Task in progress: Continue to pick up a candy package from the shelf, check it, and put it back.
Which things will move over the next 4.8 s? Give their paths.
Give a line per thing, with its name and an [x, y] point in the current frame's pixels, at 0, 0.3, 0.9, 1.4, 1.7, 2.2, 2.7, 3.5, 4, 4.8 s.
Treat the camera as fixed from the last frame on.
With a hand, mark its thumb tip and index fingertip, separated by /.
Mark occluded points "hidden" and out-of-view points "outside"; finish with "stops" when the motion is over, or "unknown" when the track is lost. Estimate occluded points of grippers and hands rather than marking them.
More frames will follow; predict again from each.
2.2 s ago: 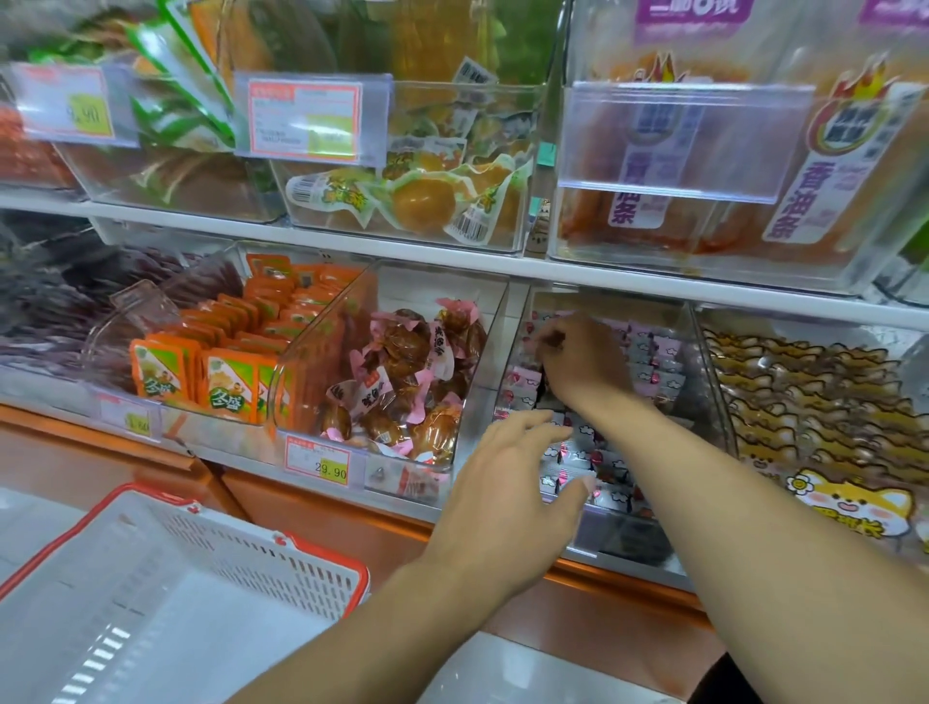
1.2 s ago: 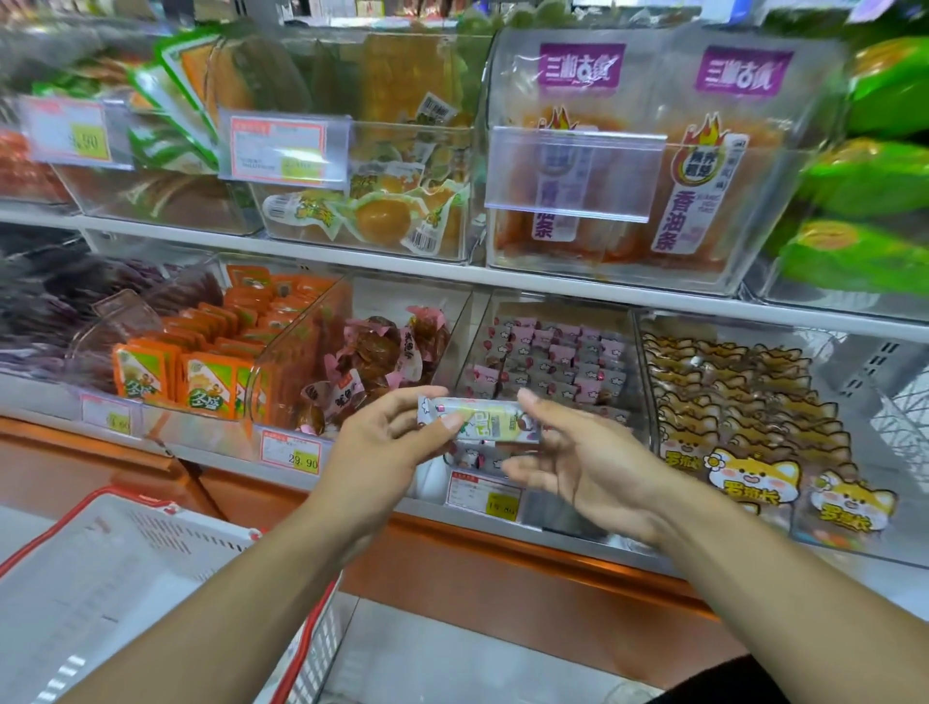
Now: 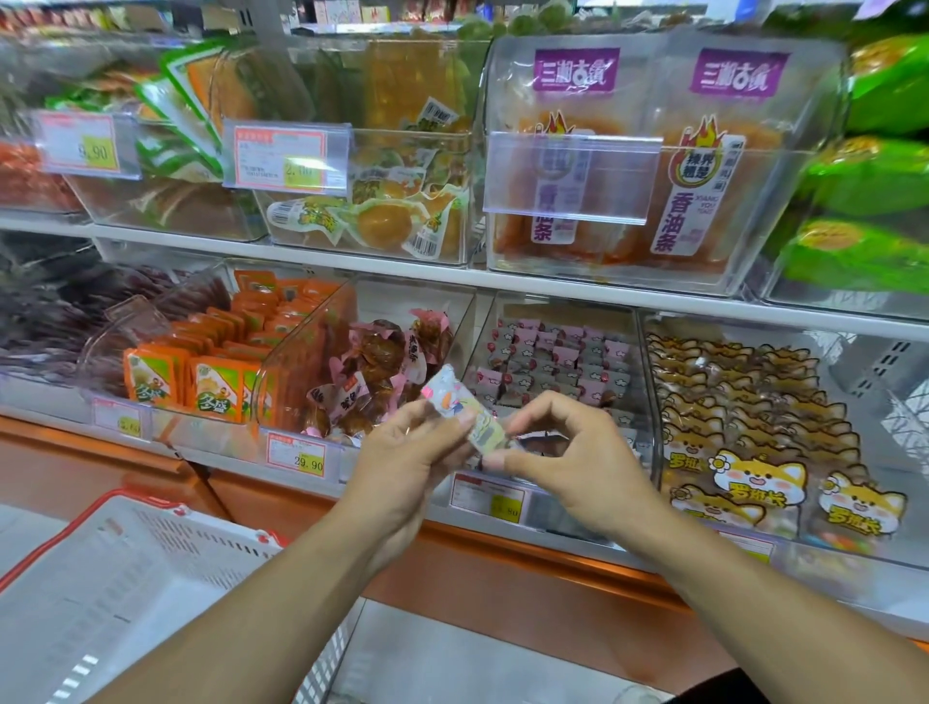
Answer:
small white candy packet: [466, 411] [493, 432] [508, 338] hidden hidden hidden hidden hidden hidden hidden
small white candy packet: hidden hidden hidden hidden hidden hidden [519, 376] [490, 406] [502, 426] [553, 357]
left hand: [470, 416]/[466, 407] [499, 427]/[492, 395] [554, 444]/[513, 375] [556, 454]/[515, 390] [557, 467]/[523, 398] [559, 470]/[530, 402] [495, 396]/[467, 377] [456, 399]/[476, 416] [484, 455]/[477, 413] [485, 425]/[475, 398]
right hand: [487, 458]/[509, 432] [498, 412]/[496, 380] [508, 330]/[519, 317] [525, 374]/[496, 357] [569, 332]/[550, 324] [526, 342]/[515, 349] [570, 352]/[559, 356] [550, 416]/[542, 403] [530, 439]/[527, 396] [584, 354]/[586, 344]

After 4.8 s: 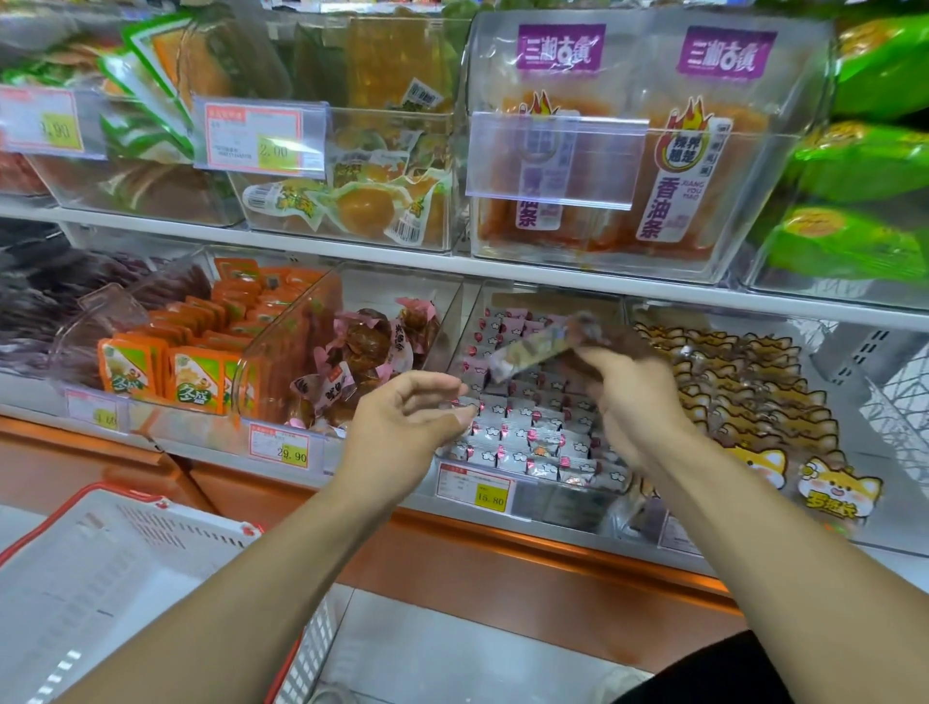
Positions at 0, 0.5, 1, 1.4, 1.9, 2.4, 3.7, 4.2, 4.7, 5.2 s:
small white candy packet: [539, 345] [510, 336] hidden hidden hidden hidden hidden hidden hidden hidden
small white candy packet: hidden hidden hidden [524, 319] [478, 383] [491, 404] hidden hidden hidden hidden
small white candy packet: hidden hidden hidden hidden hidden hidden hidden [560, 325] [486, 379] [476, 406]
left hand: [470, 414]/[460, 387] [536, 452]/[519, 387] [534, 460]/[514, 390] [487, 392]/[476, 361] [418, 385]/[429, 387] [440, 410]/[431, 416] [548, 431]/[523, 389] [536, 420]/[518, 373] [449, 393]/[452, 382] [441, 412]/[454, 403]
right hand: [570, 343]/[572, 332] [516, 332]/[512, 323] [536, 360]/[525, 365] [557, 296]/[560, 303] [534, 384]/[520, 383] [532, 391]/[525, 392] [584, 338]/[563, 334] [590, 295]/[586, 313] [540, 376]/[537, 369] [500, 423]/[509, 379]

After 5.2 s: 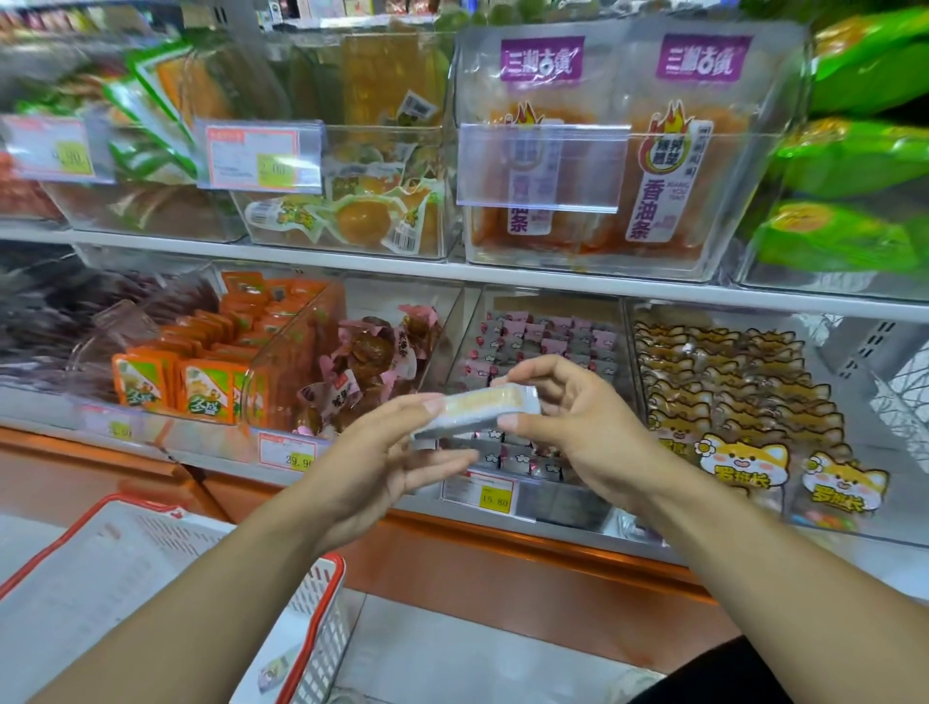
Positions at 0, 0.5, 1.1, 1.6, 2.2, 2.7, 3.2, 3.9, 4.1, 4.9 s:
small white candy packet: [476, 409] [477, 411] [567, 328] hidden hidden hidden hidden hidden hidden hidden
small white candy packet: hidden hidden hidden hidden [568, 338] [466, 397] [465, 419] [530, 372] [593, 331] hidden
left hand: [441, 415]/[455, 407] [462, 447]/[452, 398] [534, 434]/[521, 391] [554, 438]/[529, 396] [503, 400]/[488, 366] [438, 405]/[444, 394] [441, 404]/[458, 410] [480, 432]/[466, 394] [518, 436]/[514, 410] [554, 445]/[544, 414]
right hand: [499, 425]/[508, 381] [501, 413]/[497, 395] [579, 332]/[578, 307] [588, 344]/[563, 338] [618, 328]/[612, 331] [522, 382]/[504, 389] [504, 440]/[503, 406] [553, 356]/[571, 337] [607, 337]/[605, 320] [626, 367]/[625, 373]

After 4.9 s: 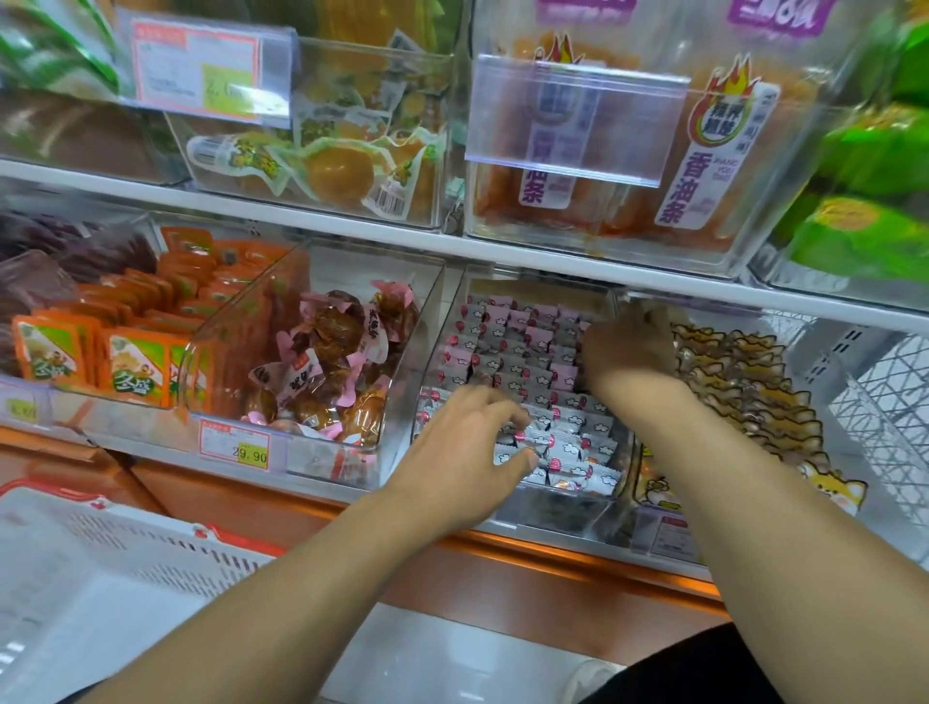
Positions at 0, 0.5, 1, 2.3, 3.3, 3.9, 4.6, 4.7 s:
small white candy packet: hidden [573, 365] [457, 399] [464, 409] hidden hidden hidden hidden
left hand: [542, 447]/[531, 412] [497, 397]/[479, 363] [424, 423]/[416, 399] [429, 420]/[425, 407] [542, 446]/[527, 405] [534, 452]/[520, 410] [517, 462]/[510, 420] [527, 463]/[518, 420]
right hand: [615, 364]/[614, 370] [613, 331]/[613, 340] [515, 390]/[494, 389] [495, 426]/[496, 379] [610, 362]/[599, 356] [616, 344]/[610, 318] stops

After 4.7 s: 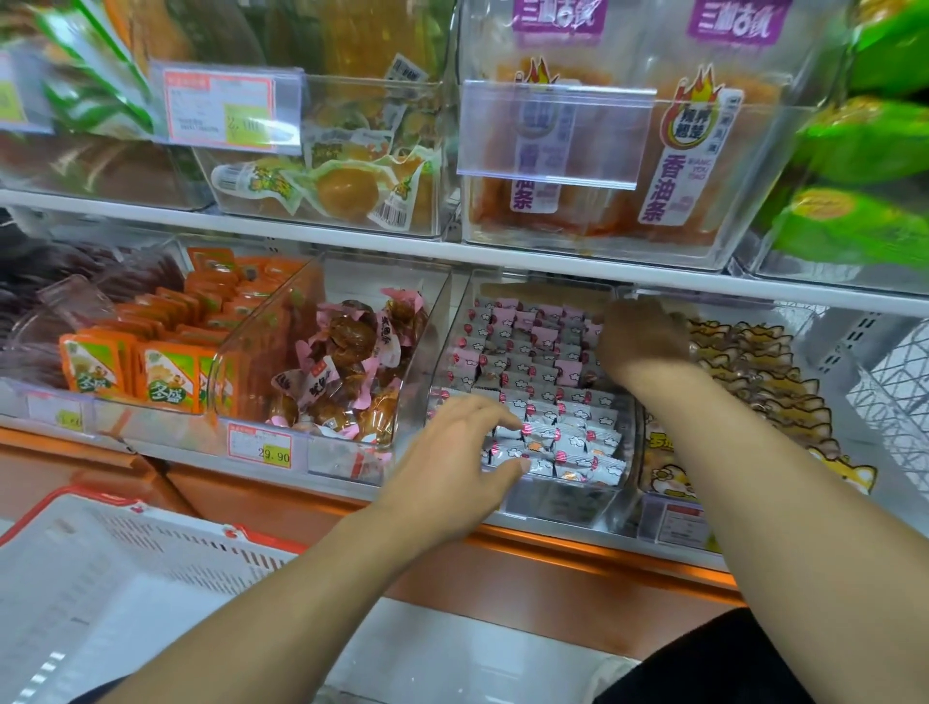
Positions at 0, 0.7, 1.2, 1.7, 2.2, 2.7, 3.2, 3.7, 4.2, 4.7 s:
small white candy packet: hidden [603, 322] [531, 382] [446, 418] [468, 403] [474, 404] [545, 355] [606, 320] [616, 312] [607, 330]
left hand: [533, 456]/[523, 415] [537, 443]/[528, 407] [484, 402]/[466, 382] [438, 416]/[442, 403] [426, 393]/[448, 397] [452, 436]/[437, 367] [503, 390]/[485, 351] [589, 381]/[584, 361] [599, 360]/[590, 330] [604, 366]/[604, 339]
right hand: [620, 337]/[611, 320] [629, 308]/[620, 314] [580, 361]/[566, 361] [482, 390]/[464, 408] [491, 433]/[491, 384] [499, 420]/[499, 384] [565, 354]/[574, 331] [624, 323]/[621, 302] [633, 321]/[635, 308] [612, 340]/[599, 310]

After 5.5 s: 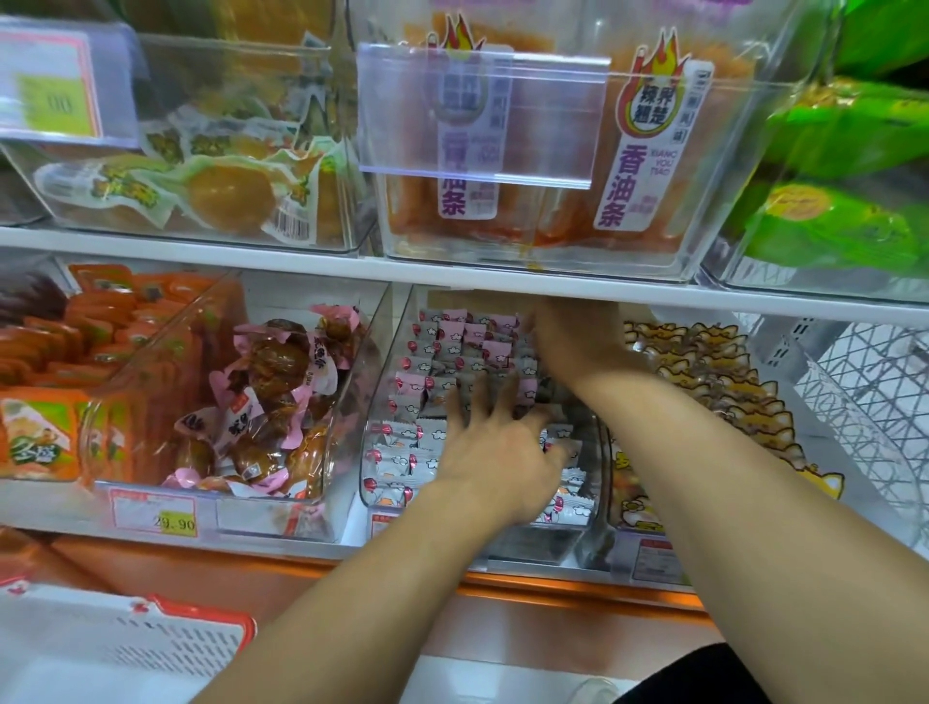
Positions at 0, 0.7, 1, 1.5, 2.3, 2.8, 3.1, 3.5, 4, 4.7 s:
small white candy packet: hidden [524, 337] [549, 317] [449, 441] [437, 475] [453, 489] [482, 403] [542, 333] [538, 320] hidden
left hand: [571, 435]/[556, 404] [575, 431]/[545, 397] [566, 429]/[539, 395] [376, 448]/[390, 444] [399, 490]/[385, 444] [396, 478]/[401, 472] [428, 455]/[400, 425] [508, 458]/[496, 407] [525, 411]/[501, 375] [522, 417]/[487, 380]
right hand: [538, 312]/[530, 316] [540, 307]/[543, 313] [595, 318]/[584, 320] [514, 439]/[487, 434] [475, 481]/[478, 442] [479, 510]/[472, 451] [524, 395]/[540, 371] [543, 327]/[550, 310] [539, 326]/[541, 297] [496, 351]/[497, 352]

